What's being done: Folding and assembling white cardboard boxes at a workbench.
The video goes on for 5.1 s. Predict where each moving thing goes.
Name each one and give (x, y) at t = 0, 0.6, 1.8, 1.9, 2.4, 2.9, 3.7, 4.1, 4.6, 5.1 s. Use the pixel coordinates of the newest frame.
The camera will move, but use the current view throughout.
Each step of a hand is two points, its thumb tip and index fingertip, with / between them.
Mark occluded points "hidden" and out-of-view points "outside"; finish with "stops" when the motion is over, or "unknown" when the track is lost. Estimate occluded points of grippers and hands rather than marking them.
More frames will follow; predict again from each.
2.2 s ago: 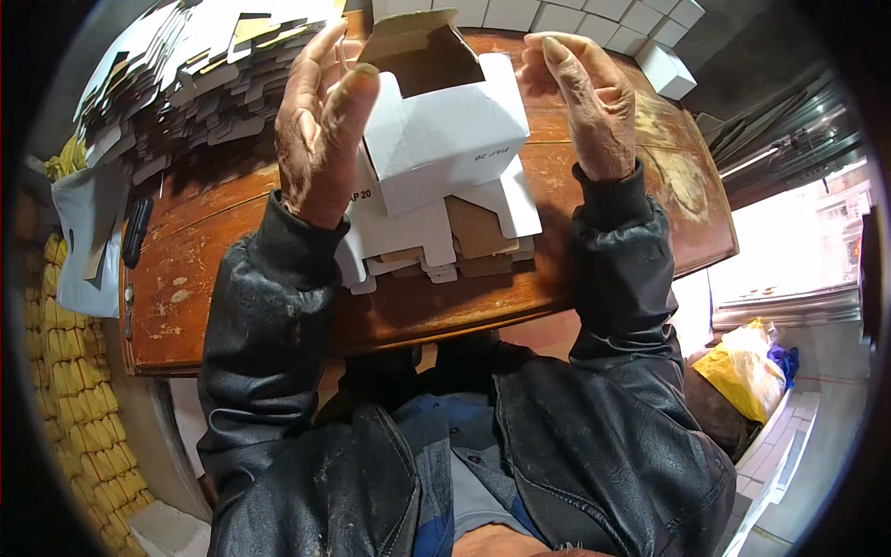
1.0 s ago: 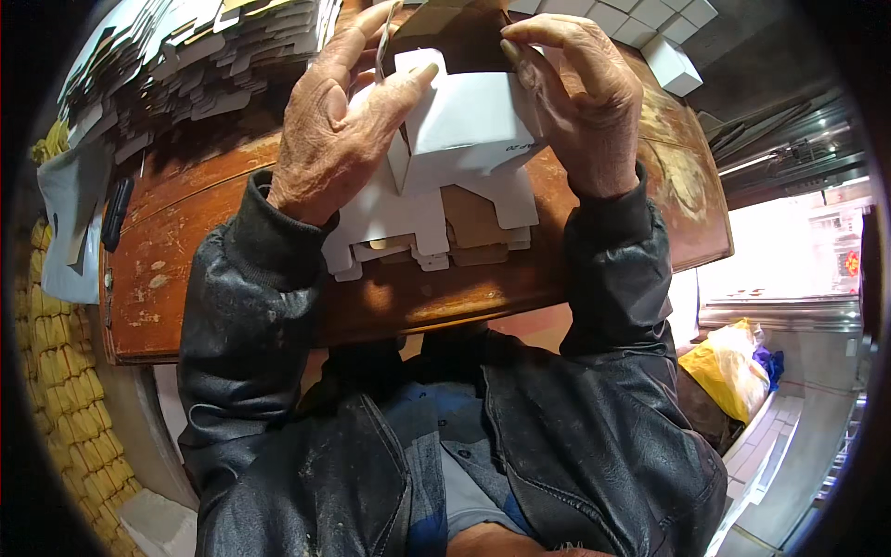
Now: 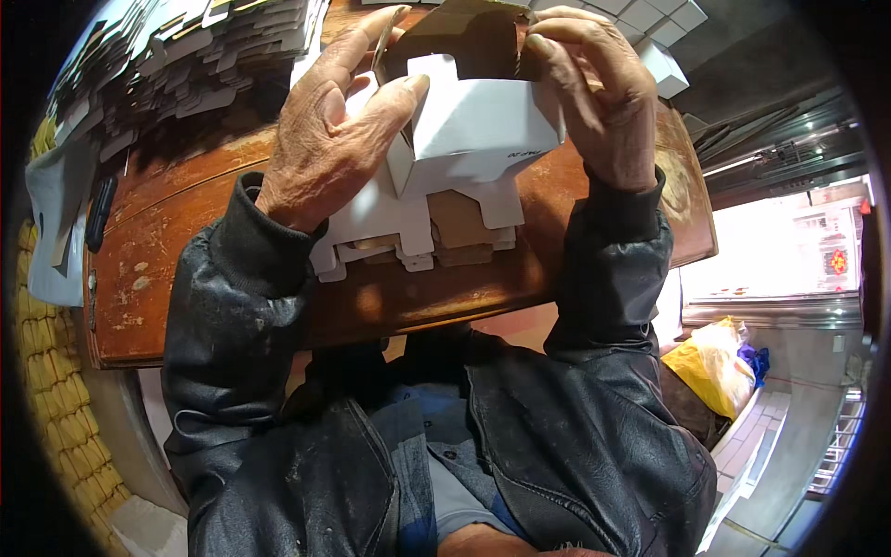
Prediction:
white cardboard box: (471, 106) (465, 103) (461, 119) (464, 121) (456, 131) (453, 131) (452, 126) (448, 132) (462, 127) (475, 125)
left hand: (413, 88)/(395, 18) (436, 94)/(412, 24) (444, 128)/(430, 103) (446, 123)/(433, 105) (411, 74)/(403, 37) (428, 95)/(432, 51) (455, 120)/(419, 26) (445, 100)/(440, 58) (430, 90)/(424, 43) (423, 61)/(430, 40)
right hand: (536, 47)/(541, 25) (507, 90)/(524, 24) (540, 21)/(517, 5) (527, 41)/(517, 15) (491, 103)/(484, 46) (487, 119)/(479, 55) (474, 107)/(458, 41) (468, 110)/(459, 42) (471, 60)/(462, 38) (502, 60)/(487, 41)

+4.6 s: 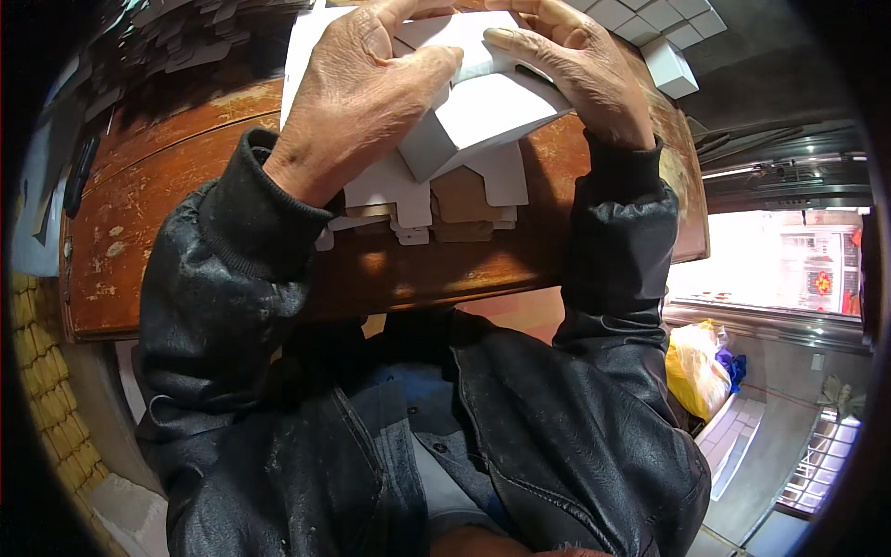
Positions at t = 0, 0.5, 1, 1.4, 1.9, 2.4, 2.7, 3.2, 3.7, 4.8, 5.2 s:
white cardboard box: (476, 95) (492, 94) (482, 91) (476, 92) (488, 81) (466, 86) (438, 73) (598, 48) outside outside outside
left hand: (449, 50)/(448, 2) (445, 20)/(452, 2) (401, 8)/outside (412, 2)/outside (405, 26)/outside (396, 31)/(418, 7) outside/(407, 8) (331, 5)/(389, 29) (377, 34)/(393, 41) (395, 80)/(386, 68) (399, 90)/(410, 66)
right hand: (495, 26)/(485, 5) (528, 31)/(514, 10) outside outside (644, 141)/(599, 1) (511, 166)/(497, 16) (503, 152)/outside (639, 117)/(631, 5) unknown

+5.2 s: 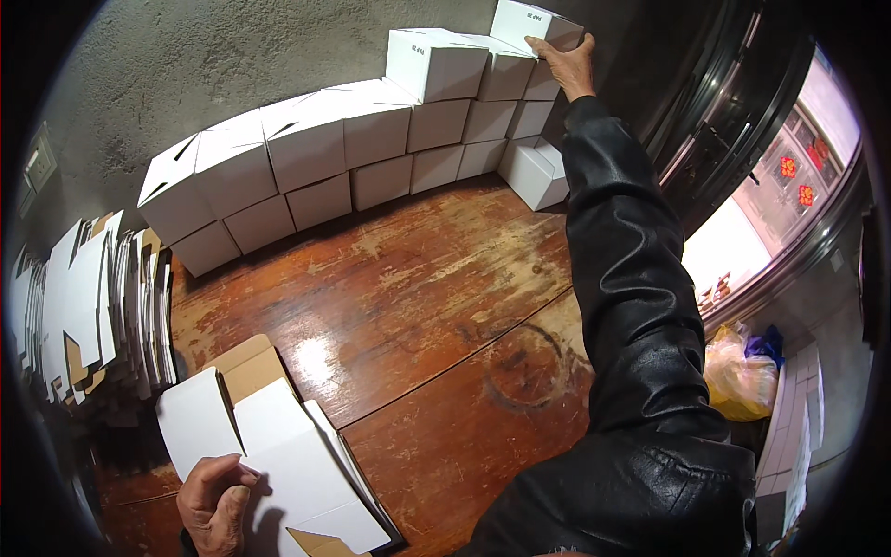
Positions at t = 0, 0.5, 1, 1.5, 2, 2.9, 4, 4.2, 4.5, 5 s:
white cardboard box: (276, 450) (276, 450) (276, 450) (276, 450) (293, 432) (286, 429) (240, 462) (238, 481) (264, 469) (257, 468)
left hand: (247, 487)/(243, 458) (246, 485)/(239, 456) (244, 474)/(243, 453) (218, 461)/(217, 434) (217, 466)/(186, 438) (189, 455)/(152, 400) (142, 537)/(124, 409) unknown
right hand: (525, 41)/(590, 35) (523, 49)/(584, 41) (563, 52)/(574, 40) (273, 475)/(261, 433) (341, 438)/(322, 403) (310, 433)/(313, 385) outside/(218, 476) outside outside (303, 555)/outside

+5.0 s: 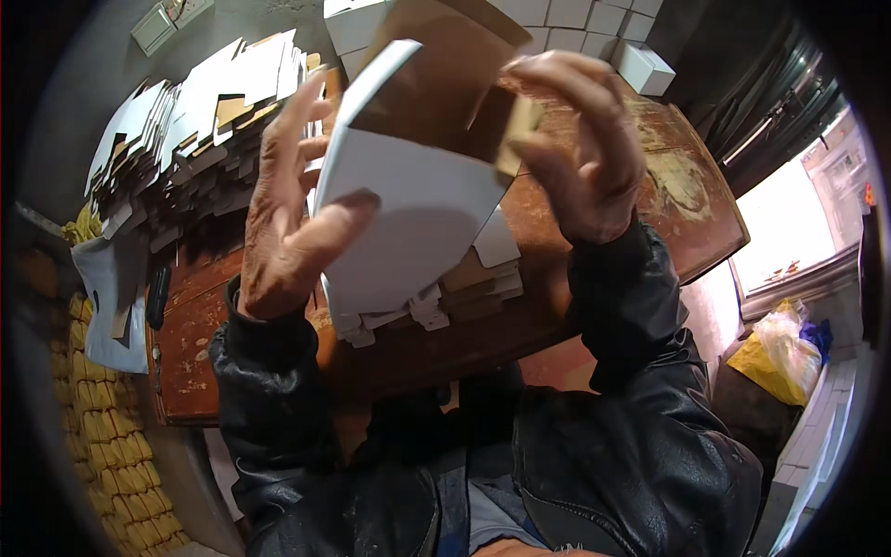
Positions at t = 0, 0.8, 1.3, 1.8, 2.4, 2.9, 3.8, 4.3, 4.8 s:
white cardboard box: (415, 174) (439, 196) (439, 171) (432, 181) (439, 195) (431, 199) (421, 221) stops
left hand: (362, 206)/(322, 86) (404, 187)/(377, 143) (389, 176)/(359, 120) (411, 231)/(361, 123) (406, 213)/(363, 146) (411, 213)/(317, 125) (334, 169)/(350, 132) (330, 167)/(357, 140) (353, 181)/(373, 157)
right hand: (494, 148)/(526, 64) (474, 168)/(490, 145) (499, 93)/(498, 85) (540, 145)/(477, 63) (490, 154)/(512, 94) (507, 105)/(483, 86) (463, 142)/(445, 119) (471, 140)/(447, 125) (462, 154)/(433, 145)

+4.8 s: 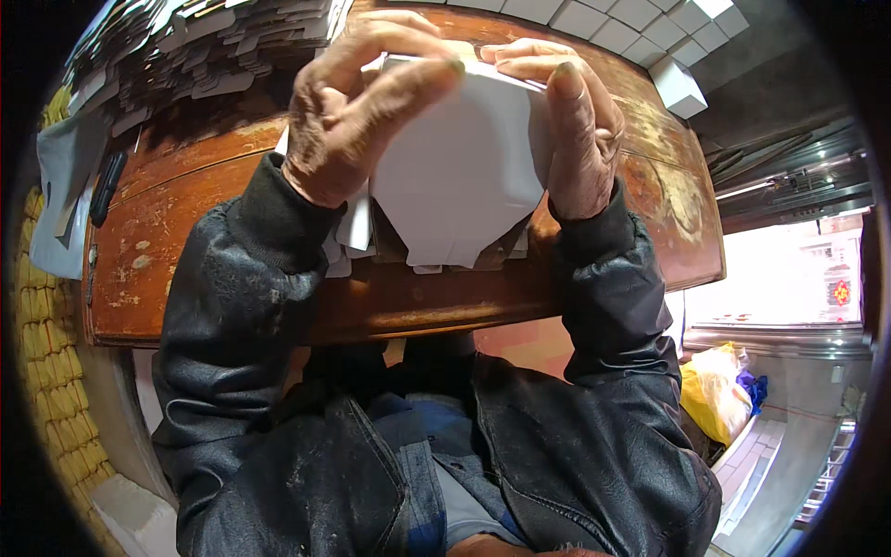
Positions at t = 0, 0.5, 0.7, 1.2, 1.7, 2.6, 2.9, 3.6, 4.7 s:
white cardboard box: (457, 150) (438, 118) (433, 100) (439, 99) (438, 101) (450, 83) (457, 89) (458, 95) (454, 100)
left hand: (418, 63)/(436, 53) (364, 68)/(355, 13) (356, 57)/(344, 12) outside/(366, 1) outside/(381, 20) (405, 31)/(391, 0) (411, 42)/(398, 16) (377, 35)/(409, 33) (426, 64)/(411, 14)
right hand: (563, 83)/(511, 65) (565, 65)/(530, 11) (567, 126)/(551, 3) (577, 64)/(528, 22) (551, 66)/(501, 39) (607, 72)/(560, 23) (566, 97)/(570, 26) (495, 91)/(565, 34) (502, 92)/(508, 69)

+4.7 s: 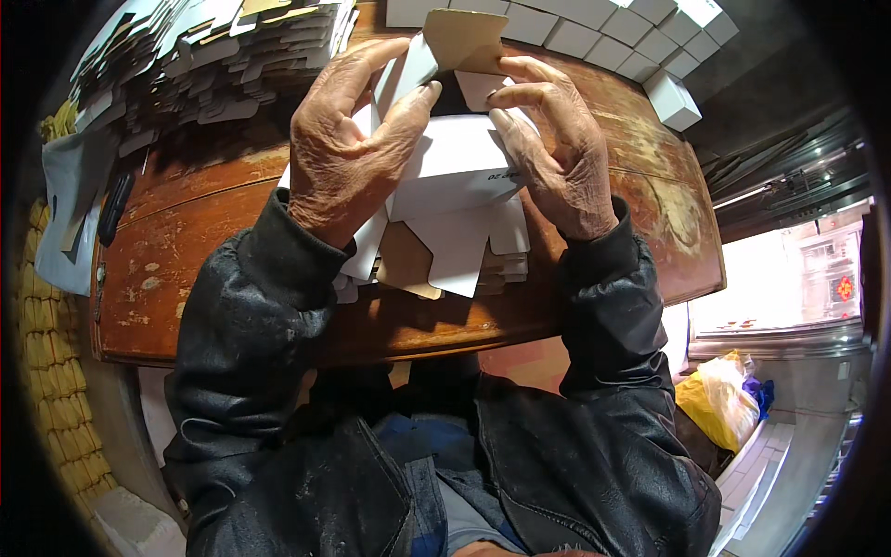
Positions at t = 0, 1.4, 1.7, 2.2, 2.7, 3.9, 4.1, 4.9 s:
white cardboard box: (454, 132) (455, 147) (452, 148) (455, 148) (458, 146) (456, 141) (441, 150) (478, 93)
left hand: (426, 98)/(410, 47) (410, 115)/(417, 88) (398, 112)/(426, 78) (441, 112)/(444, 78) (434, 97)/(440, 70) (372, 58)/(392, 43) (366, 103)/(369, 63) (343, 66)/(382, 67)
right hand: (500, 123)/(504, 101) (489, 133)/(503, 89) (488, 131)/(496, 84) (476, 131)/(478, 72) (465, 130)/(461, 77) (545, 50)/(468, 58) (474, 74)/(445, 56) (527, 161)/(542, 46)

